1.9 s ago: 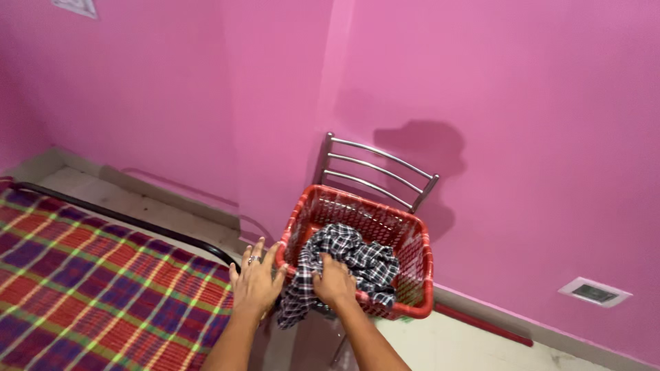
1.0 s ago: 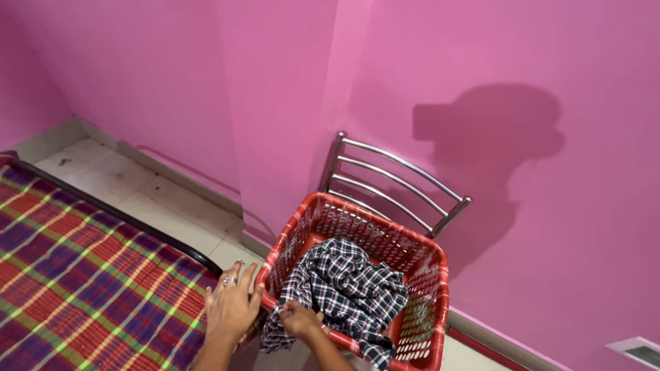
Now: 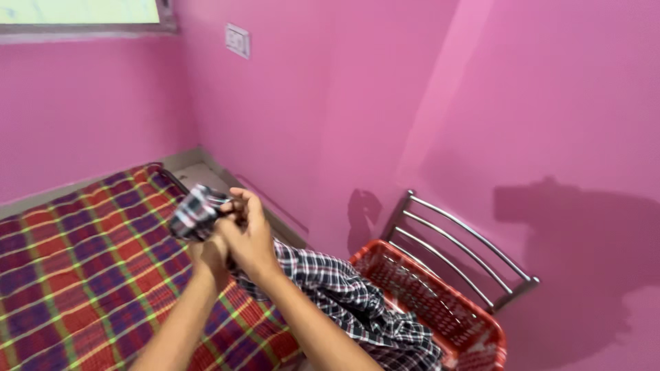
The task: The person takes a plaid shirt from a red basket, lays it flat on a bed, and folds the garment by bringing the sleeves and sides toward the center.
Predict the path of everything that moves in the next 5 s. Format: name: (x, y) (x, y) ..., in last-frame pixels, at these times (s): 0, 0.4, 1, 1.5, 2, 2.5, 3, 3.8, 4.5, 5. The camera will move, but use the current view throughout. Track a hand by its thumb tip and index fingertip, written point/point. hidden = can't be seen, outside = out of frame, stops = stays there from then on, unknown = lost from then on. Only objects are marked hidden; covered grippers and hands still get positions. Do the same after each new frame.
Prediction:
black and white plaid shirt: (315, 289) (210, 242) (63, 294) outside outside outside outside outside outside outside
left hand: (228, 221)/(226, 217) (53, 176)/(43, 169) outside outside outside outside outside outside outside outside
right hand: (228, 217)/(233, 193) (243, 283)/(266, 238) (155, 204)/(137, 186) outside outside (2, 264)/outside (28, 230)/(15, 215) outside outside outside

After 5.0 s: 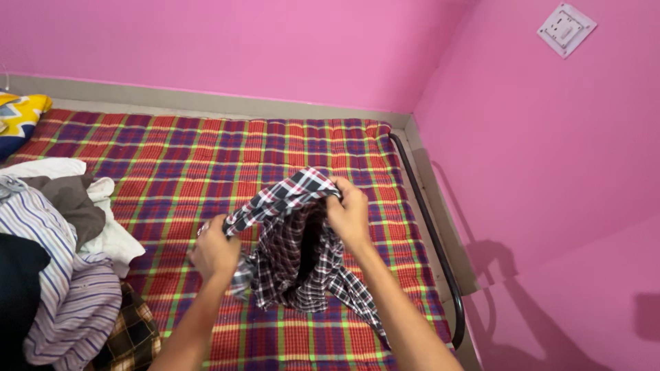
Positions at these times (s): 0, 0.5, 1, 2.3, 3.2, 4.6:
black and white plaid shirt: (294, 242) (297, 238) (297, 253) (308, 285) (299, 255) (320, 259)
left hand: (234, 239)/(227, 219) (288, 243)/(270, 209) (293, 240)/(291, 229) (305, 238)/(300, 223) (260, 207)/(261, 202) (257, 198)/(263, 205)
right hand: (332, 196)/(323, 185) (324, 200)/(314, 196) (290, 242)/(301, 208) (319, 248)/(309, 208) (336, 210)/(360, 167) (341, 205)/(338, 193)

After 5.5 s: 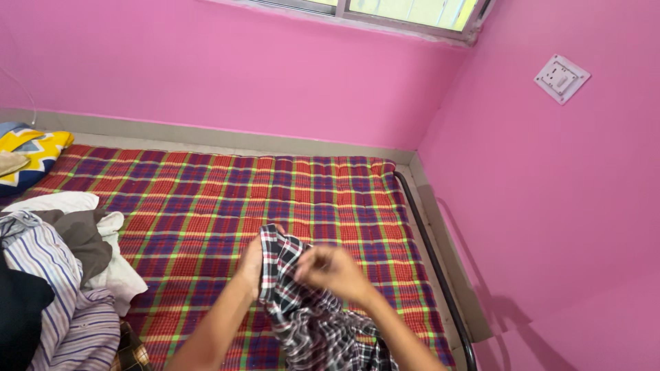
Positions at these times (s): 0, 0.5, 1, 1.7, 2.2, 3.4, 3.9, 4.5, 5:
black and white plaid shirt: (309, 314) (305, 310) (320, 270) (289, 257) (281, 242) (275, 267) (277, 276) (292, 262) (289, 261)
left hand: (275, 231)/(284, 234) (306, 249)/(305, 235) (282, 229)/(274, 247) (236, 214)/(231, 198) (172, 184)/(165, 173) (262, 213)/(255, 224) (276, 220)/(260, 234) (256, 200)/(252, 214) (274, 225)/(264, 204)
right hand: (295, 290)/(295, 281) (293, 272)/(299, 266) (322, 202)/(329, 201) (338, 201)/(334, 183) (354, 191)/(360, 179) (314, 217)/(321, 228) (302, 237)/(309, 237) (363, 210)/(365, 213) (358, 223)/(352, 208)

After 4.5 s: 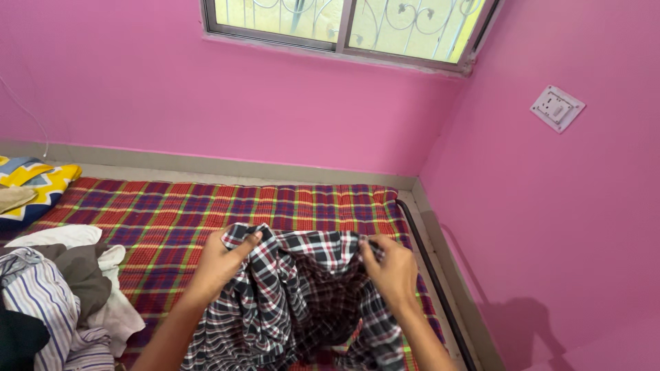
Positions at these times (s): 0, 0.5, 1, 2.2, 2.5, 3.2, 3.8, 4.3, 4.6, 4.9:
black and white plaid shirt: (294, 297) (291, 296) (297, 274) (289, 291) (292, 306) (298, 282) (299, 285) (298, 291) (300, 289) (300, 284)
left hand: (258, 235)/(254, 248) (276, 260)/(266, 238) (198, 257)/(194, 239) (211, 244)/(204, 233) (219, 264)/(218, 263) (270, 263)/(255, 245) (278, 326)/(246, 321) (259, 335)/(261, 333) (253, 324)/(251, 322) (266, 309)/(275, 317)
right hand: (365, 242)/(367, 245) (360, 255)/(354, 240) (409, 228)/(406, 226) (380, 241)/(383, 230) (370, 257)/(367, 259) (340, 257)/(351, 235) (336, 332)/(354, 329) (342, 329)/(343, 331) (354, 311)/(346, 309) (352, 305)/(338, 309)

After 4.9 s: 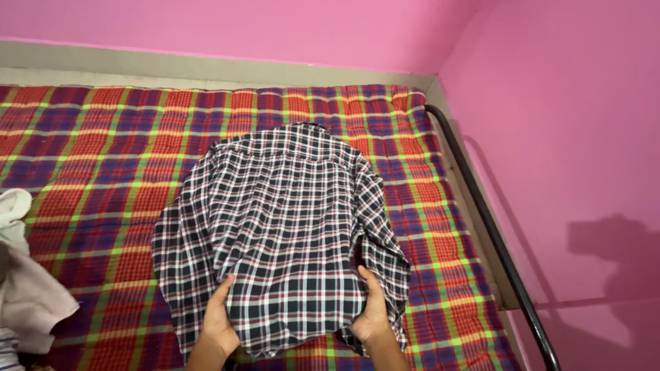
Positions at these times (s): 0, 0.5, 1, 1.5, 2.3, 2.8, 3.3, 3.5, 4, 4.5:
black and white plaid shirt: (284, 237) (286, 233) (285, 235) (283, 244) (286, 244) (286, 249) (286, 252) (285, 252) (284, 254) (281, 247)
left hand: (234, 275)/(251, 279) (242, 285)/(252, 277) (211, 295)/(220, 292) (196, 299)/(220, 300) (199, 306)/(199, 288) (185, 315)/(184, 304) (186, 311)/(182, 303) (185, 310)/(182, 303) (187, 309)/(182, 306) (227, 302)/(215, 297)
right hand: (363, 267)/(341, 269) (376, 268)/(349, 268) (366, 270)/(361, 265) (380, 277)/(388, 272) (380, 276)/(373, 279) (386, 298)/(389, 299) (389, 308)/(385, 313) (393, 307)/(378, 320) (383, 322)/(375, 327) (366, 312)/(361, 307)

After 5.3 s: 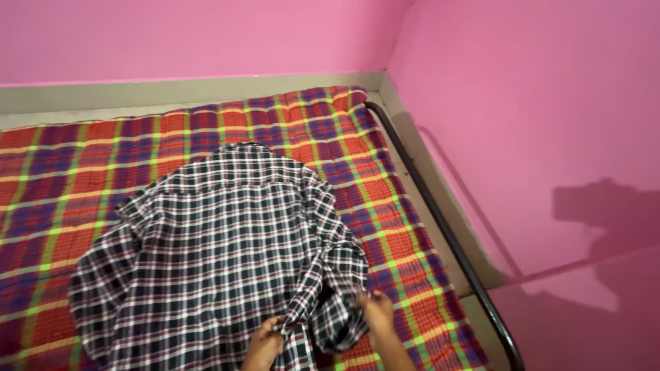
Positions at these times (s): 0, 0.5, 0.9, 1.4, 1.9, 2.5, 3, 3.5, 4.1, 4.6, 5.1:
black and white plaid shirt: (222, 263) (240, 251) (224, 265) (222, 304) (221, 318) (229, 316) (242, 305) (231, 307) (222, 322) (232, 313) (231, 307)
left hand: (284, 338)/(290, 315) (323, 258)/(319, 262) (287, 274)/(288, 274) (199, 360)/(194, 353) outside outside outside outside outside outside outside
right hand: (359, 297)/(366, 290) (453, 223)/(450, 205) (401, 268)/(407, 247) (310, 351)/(322, 344) outside outside outside/(237, 355) outside outside outside/(324, 360) outside

